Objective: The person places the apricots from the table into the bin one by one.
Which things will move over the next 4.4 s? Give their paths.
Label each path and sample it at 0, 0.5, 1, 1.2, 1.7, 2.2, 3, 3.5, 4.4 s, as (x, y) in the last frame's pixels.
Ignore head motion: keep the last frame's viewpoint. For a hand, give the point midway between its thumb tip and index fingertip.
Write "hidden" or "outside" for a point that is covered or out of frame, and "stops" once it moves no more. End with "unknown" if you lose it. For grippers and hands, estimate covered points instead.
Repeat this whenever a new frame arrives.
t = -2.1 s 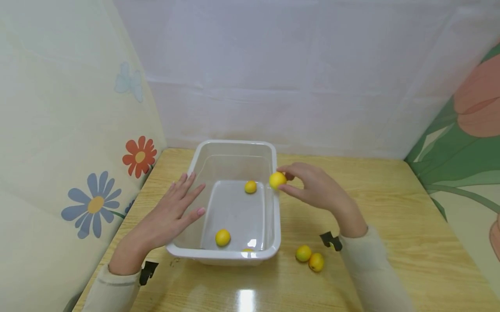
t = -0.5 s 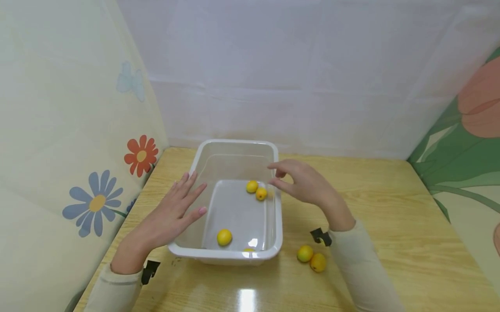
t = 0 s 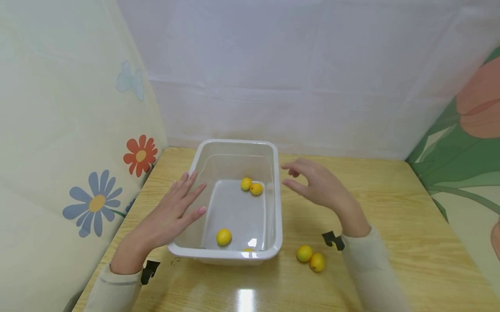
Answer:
right hand: (274, 176) (287, 185) (298, 198) (300, 204) (300, 219) (301, 230) (297, 241) (294, 244) (293, 248)

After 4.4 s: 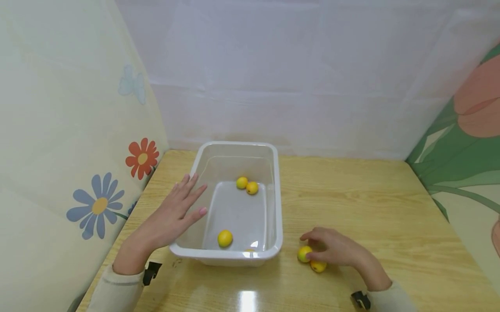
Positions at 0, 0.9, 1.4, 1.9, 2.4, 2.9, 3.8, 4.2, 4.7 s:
greenish-yellow apricot: (305, 254) (305, 253) (305, 249) (305, 243) (305, 241) (304, 239) (303, 223) (303, 213) (301, 202)
right hand: (294, 248) (294, 251) (293, 247) (295, 242) (294, 240) (294, 237) (293, 222) (293, 213) (291, 202)

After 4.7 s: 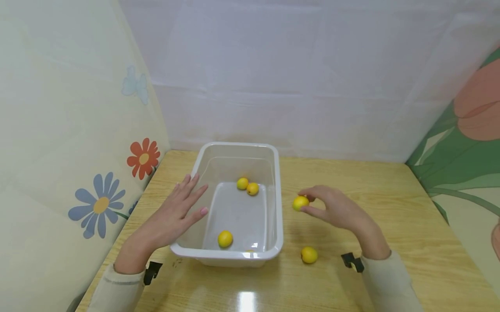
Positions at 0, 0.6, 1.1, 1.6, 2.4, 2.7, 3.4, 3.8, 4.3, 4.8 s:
greenish-yellow apricot: (301, 203) (293, 188) (284, 183) (271, 180) (258, 209) stops
right hand: (292, 203) (285, 189) (275, 183) (263, 179) (274, 178) (281, 182) (296, 197) (300, 206) (305, 219) (306, 232)

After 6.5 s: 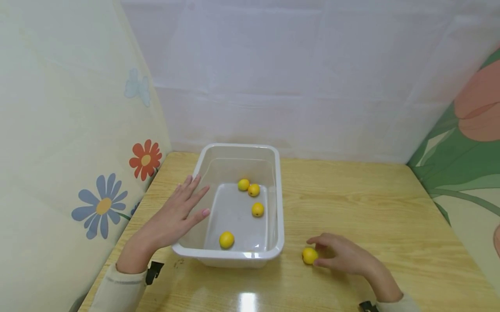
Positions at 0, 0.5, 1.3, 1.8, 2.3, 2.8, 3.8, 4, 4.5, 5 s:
yellow apricot: (310, 256) (310, 256) (310, 256) (310, 255) (310, 254) (313, 245) (319, 216) (317, 210) (308, 197) (297, 187)

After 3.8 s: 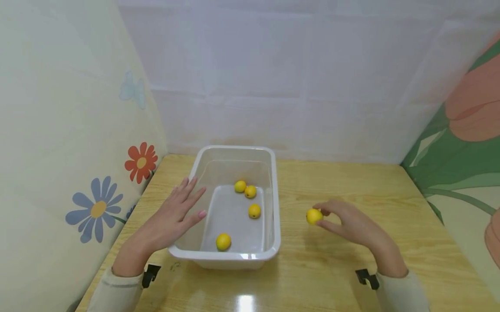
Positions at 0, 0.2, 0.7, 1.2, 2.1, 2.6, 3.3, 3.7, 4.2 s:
yellow apricot: (315, 216) (313, 210) (304, 197) (293, 187) (267, 179) (255, 178) (223, 214) stops
right hand: (307, 217) (305, 210) (296, 196) (285, 188) (261, 180) (248, 179) (239, 174) (246, 173) (262, 174)

